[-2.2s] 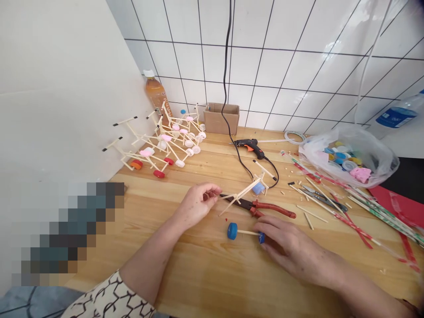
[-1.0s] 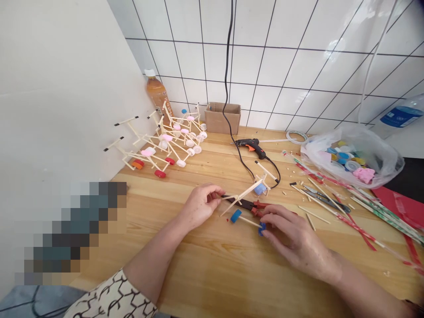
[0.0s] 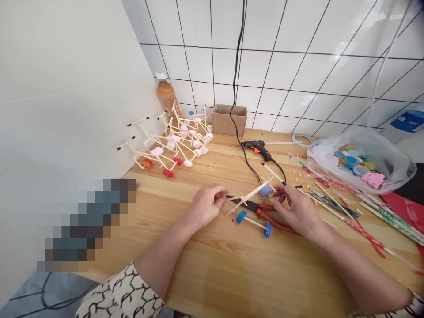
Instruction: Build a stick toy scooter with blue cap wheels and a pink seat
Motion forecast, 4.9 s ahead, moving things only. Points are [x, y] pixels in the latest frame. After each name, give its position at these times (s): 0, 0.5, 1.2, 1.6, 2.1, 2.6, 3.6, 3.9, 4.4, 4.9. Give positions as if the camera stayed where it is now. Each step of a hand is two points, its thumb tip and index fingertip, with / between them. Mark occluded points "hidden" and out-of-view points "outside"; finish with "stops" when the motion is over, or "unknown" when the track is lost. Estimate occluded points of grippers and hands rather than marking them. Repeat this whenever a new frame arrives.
left hand: [222, 200]/[229, 195] [240, 201]/[238, 193] [242, 199]/[245, 199] [242, 200]/[245, 200] [243, 200]/[246, 199] [243, 200]/[246, 200] [243, 200]/[247, 201] [238, 193]/[240, 189] [223, 197]/[230, 195] [227, 202]/[231, 204]
right hand: [272, 198]/[271, 192] [275, 202]/[275, 197] [274, 203]/[273, 197] [274, 203]/[272, 197] [274, 204]/[272, 197] [274, 204]/[272, 197] [273, 204]/[271, 197] [276, 203]/[275, 195] [285, 211]/[289, 216] [280, 222]/[271, 217]

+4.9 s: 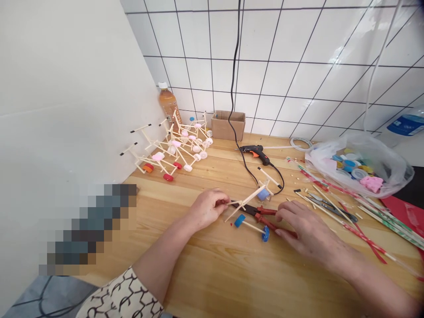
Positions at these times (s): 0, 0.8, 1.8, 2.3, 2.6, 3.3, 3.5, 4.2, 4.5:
wooden stick scooter frame: [253, 193] [254, 191] [258, 194] [258, 194] [252, 185] [244, 179] [247, 182] [245, 183] [243, 183]
red-handled pliers: [258, 213] [259, 213] [289, 217] [280, 215] stops
left hand: [226, 206]/[230, 208] [229, 203]/[233, 206] [232, 204]/[236, 208] [232, 205]/[236, 208] [229, 202]/[231, 205] [232, 208]/[233, 208] [234, 209]/[235, 210] [240, 203]/[239, 203] [240, 200]/[240, 201]
right hand: [278, 226]/[269, 221] [277, 225]/[270, 223] [299, 213]/[301, 214] [270, 191]/[269, 194] [261, 179]/[262, 184] [249, 172]/[247, 172] [257, 176]/[256, 171] [246, 196]/[245, 196] [240, 197]/[240, 195]

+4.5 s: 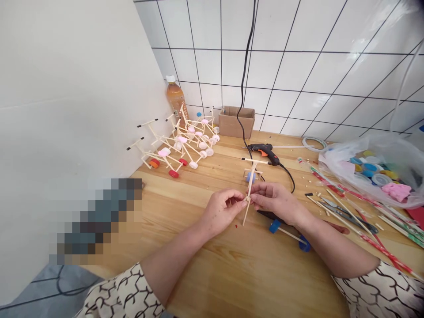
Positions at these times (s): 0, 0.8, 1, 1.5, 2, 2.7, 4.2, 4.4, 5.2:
right hand: [247, 199]/[247, 197] [247, 203]/[245, 203] [247, 204]/[247, 204] [248, 204]/[247, 204] [247, 204]/[247, 203] [249, 215]/[251, 218] [251, 211]/[257, 217] [251, 213]/[257, 218] [255, 213]/[258, 217]

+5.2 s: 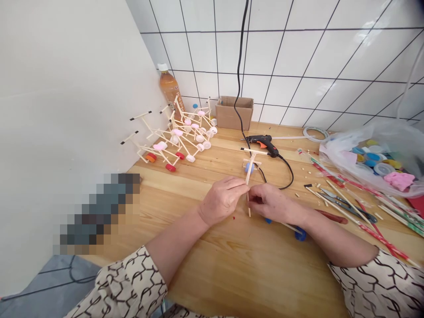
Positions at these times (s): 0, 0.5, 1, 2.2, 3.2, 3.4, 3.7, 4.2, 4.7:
stick axle with two blue cap wheels: [285, 225] [285, 225] [285, 225] [285, 225] [248, 215] [248, 213] [247, 211] stops
left hand: [241, 191]/[252, 191] [243, 189]/[245, 186] [244, 189]/[249, 189] [240, 200]/[240, 202] [246, 193]/[245, 196] [247, 193]/[246, 195] stops
right hand: [253, 205]/[256, 209] [248, 200]/[252, 205] [246, 194]/[247, 201] [303, 239]/[288, 230] [265, 224]/[259, 217] [264, 222]/[259, 212] [263, 219]/[260, 208] [263, 216]/[261, 204] [262, 215]/[260, 203]

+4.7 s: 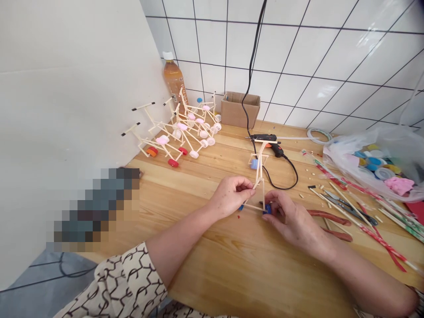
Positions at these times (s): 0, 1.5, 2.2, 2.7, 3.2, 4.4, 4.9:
red-handled pliers: [312, 216] [312, 216] [312, 216] [312, 216] [312, 216] [312, 216] [300, 214]
left hand: [257, 193]/[255, 194] [257, 194]/[255, 196] [244, 211]/[248, 203] [245, 214]/[247, 209] stops
right hand: [267, 215]/[265, 203] [265, 204]/[265, 208] [263, 201]/[264, 207] [262, 201]/[264, 207] [262, 201]/[264, 207] [270, 200]/[270, 202] [302, 221]/[298, 212]

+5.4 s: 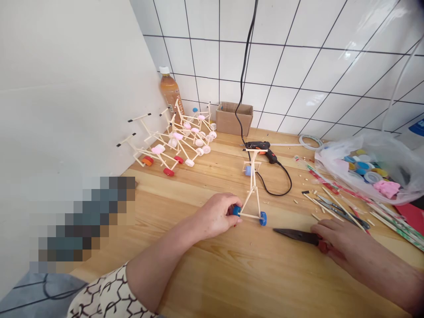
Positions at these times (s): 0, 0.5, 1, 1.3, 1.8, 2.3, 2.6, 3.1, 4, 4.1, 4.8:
red-handled pliers: [318, 240] [272, 240] [269, 237] [268, 233] stops
right hand: [328, 245]/[320, 250] [281, 245]/[277, 251] [278, 241]/[271, 241] [277, 239]/[269, 234] [277, 238]/[269, 230] [261, 207]/[259, 202] [256, 201]/[254, 207] [255, 201]/[257, 209] [252, 199]/[250, 206] stops

